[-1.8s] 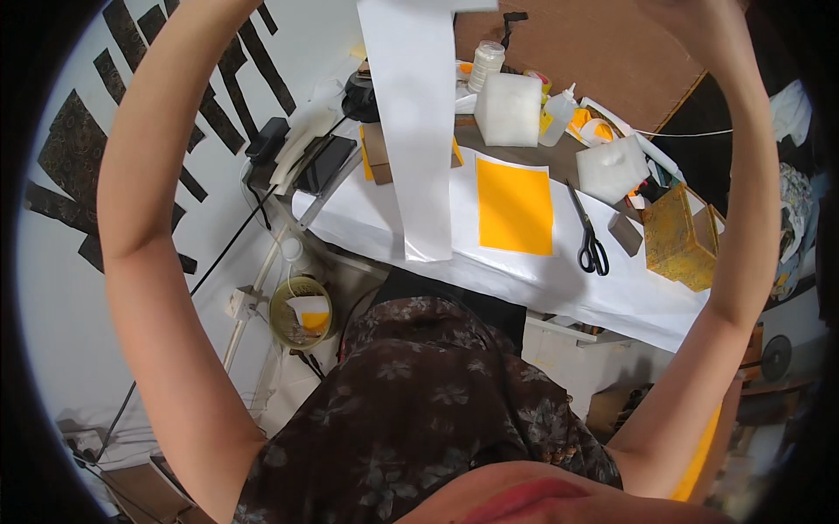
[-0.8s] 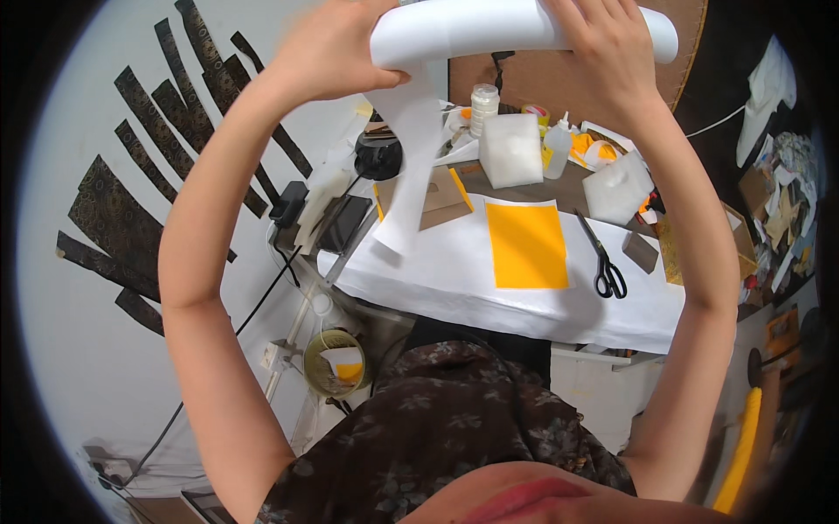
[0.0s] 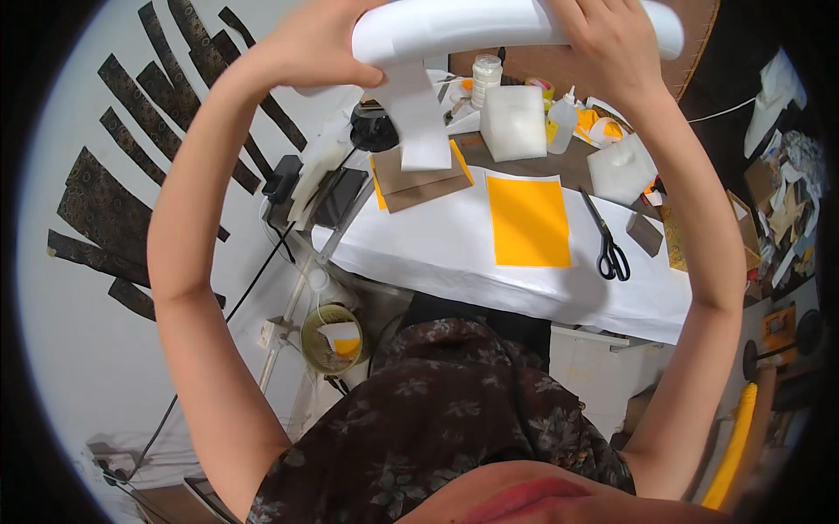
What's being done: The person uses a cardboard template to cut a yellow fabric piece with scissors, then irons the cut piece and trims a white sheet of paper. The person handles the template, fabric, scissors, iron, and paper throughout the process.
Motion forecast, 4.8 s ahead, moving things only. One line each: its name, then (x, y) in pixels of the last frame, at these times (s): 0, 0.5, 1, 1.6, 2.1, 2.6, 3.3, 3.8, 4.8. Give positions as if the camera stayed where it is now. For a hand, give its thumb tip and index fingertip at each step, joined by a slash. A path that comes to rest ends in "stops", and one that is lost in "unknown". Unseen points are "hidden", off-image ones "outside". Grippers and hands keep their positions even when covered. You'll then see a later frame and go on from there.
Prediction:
white paper roll: (475, 24) (472, 37) (484, 55) (485, 104) (467, 136) (448, 151) (440, 150) (449, 153) (332, 113)
left hand: (373, 70)/(390, 27) (380, 88)/(391, 37) (389, 121)/(419, 71) (415, 182)/(438, 127) (425, 209)/(442, 172) (425, 219)/(440, 198) (424, 216)/(436, 199) (429, 217)/(443, 202) (332, 134)/(311, 126)
right hand: (546, 35)/outside (551, 57)/(544, 8) (562, 33)/outside (552, 63)/(539, 36) (518, 97)/(501, 76) (488, 114)/(459, 96) (467, 117)/(453, 109) (476, 130)/(449, 119) (539, 181)/(538, 160)

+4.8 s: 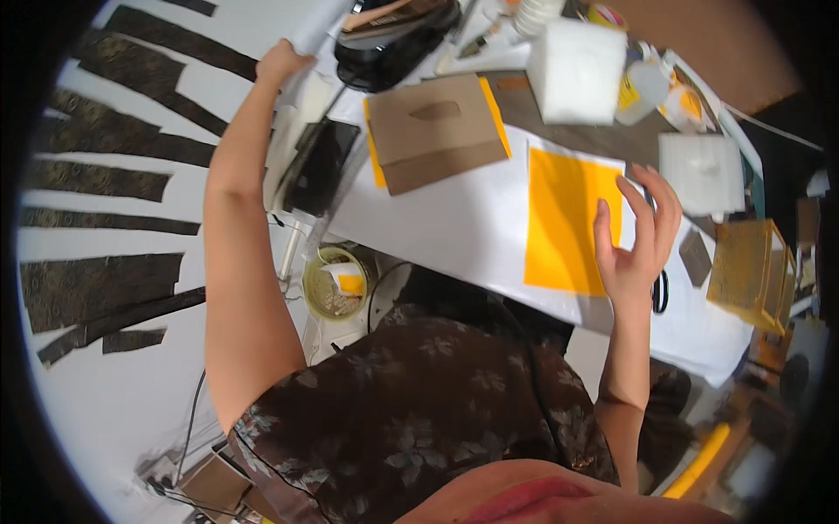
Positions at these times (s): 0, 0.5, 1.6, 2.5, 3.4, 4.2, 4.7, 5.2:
white paper roll: (312, 31) hidden (373, 88) (373, 88) hidden hidden hidden hidden
yellow fabric piece with white backing: (572, 220) (572, 220) (569, 232) (563, 226) (560, 235) stops
black scissors: (658, 272) (658, 272) (656, 261) (650, 304) (614, 333) (612, 334) (613, 327) (614, 324)
left hand: (312, 60)/(285, 52) (322, 38)/(293, 21) (539, 269)/(554, 245) (535, 261)/(565, 246) (582, 317)/(601, 285) stops
right hand: (610, 206)/(619, 183) (465, 397)/(451, 396) (646, 282)/(659, 276) (633, 345)/(636, 336) (609, 377)/(600, 366) (606, 378)/(601, 367) (609, 372)/(602, 359) (612, 368)/(603, 356)

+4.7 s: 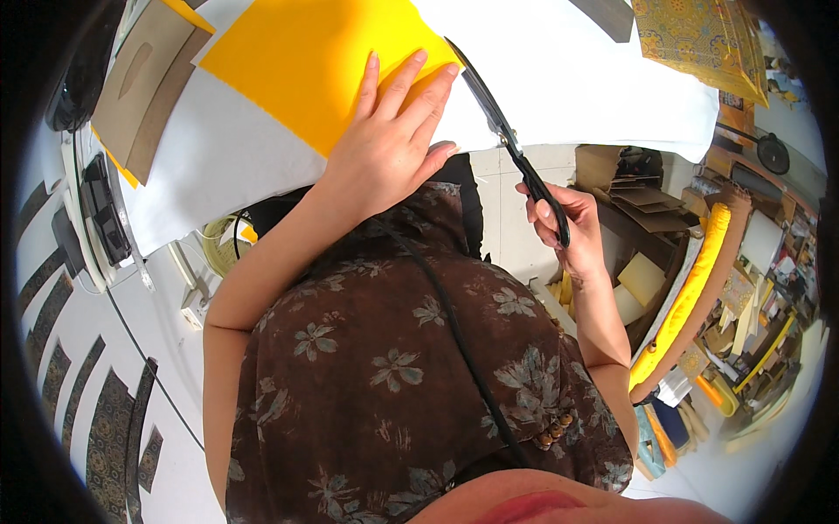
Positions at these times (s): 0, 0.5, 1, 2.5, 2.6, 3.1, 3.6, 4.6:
yellow fabric piece with white backing: (333, 62) (336, 63) (338, 65) (353, 69) (354, 68) (362, 72) (367, 74) (344, 68)
black scissors: (509, 139) (507, 135) (506, 134) (507, 133) (507, 132) (499, 131) (500, 130) (513, 116)
right hand: (535, 204)/(520, 186) (536, 200)/(519, 182) (532, 199)/(518, 181) (532, 194)/(517, 180) (531, 196)/(517, 181) (519, 196)/(505, 181) (518, 190)/(503, 177) (532, 179)/(514, 163)

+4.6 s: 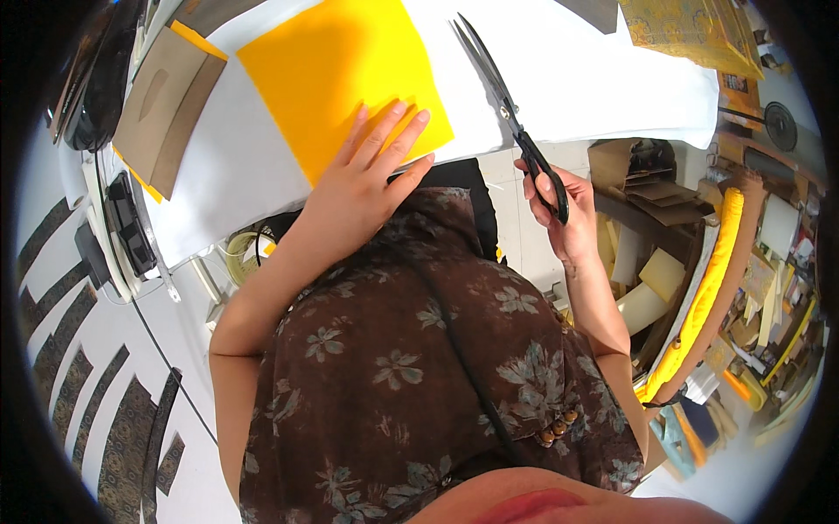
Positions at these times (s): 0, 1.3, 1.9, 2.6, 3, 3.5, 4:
yellow fabric piece with white backing: (347, 85) (362, 102) (365, 103) (298, 111) (303, 116) (305, 128) (306, 126)
black scissors: (511, 118) (474, 102) (472, 103) (490, 136) (489, 149) (486, 144) (509, 160)
left hand: (382, 177)/(425, 153) (401, 177)/(433, 122) (403, 177)/(438, 125) (389, 140)/(382, 102) (421, 133)/(401, 83) (416, 159)/(422, 114) (418, 155)/(417, 111)
right hand: (534, 176)/(518, 163) (490, 156)/(476, 148) (486, 159)/(473, 151) (525, 195)/(508, 183) (523, 211)/(511, 192) (525, 206)/(512, 187) (546, 223)/(536, 199)

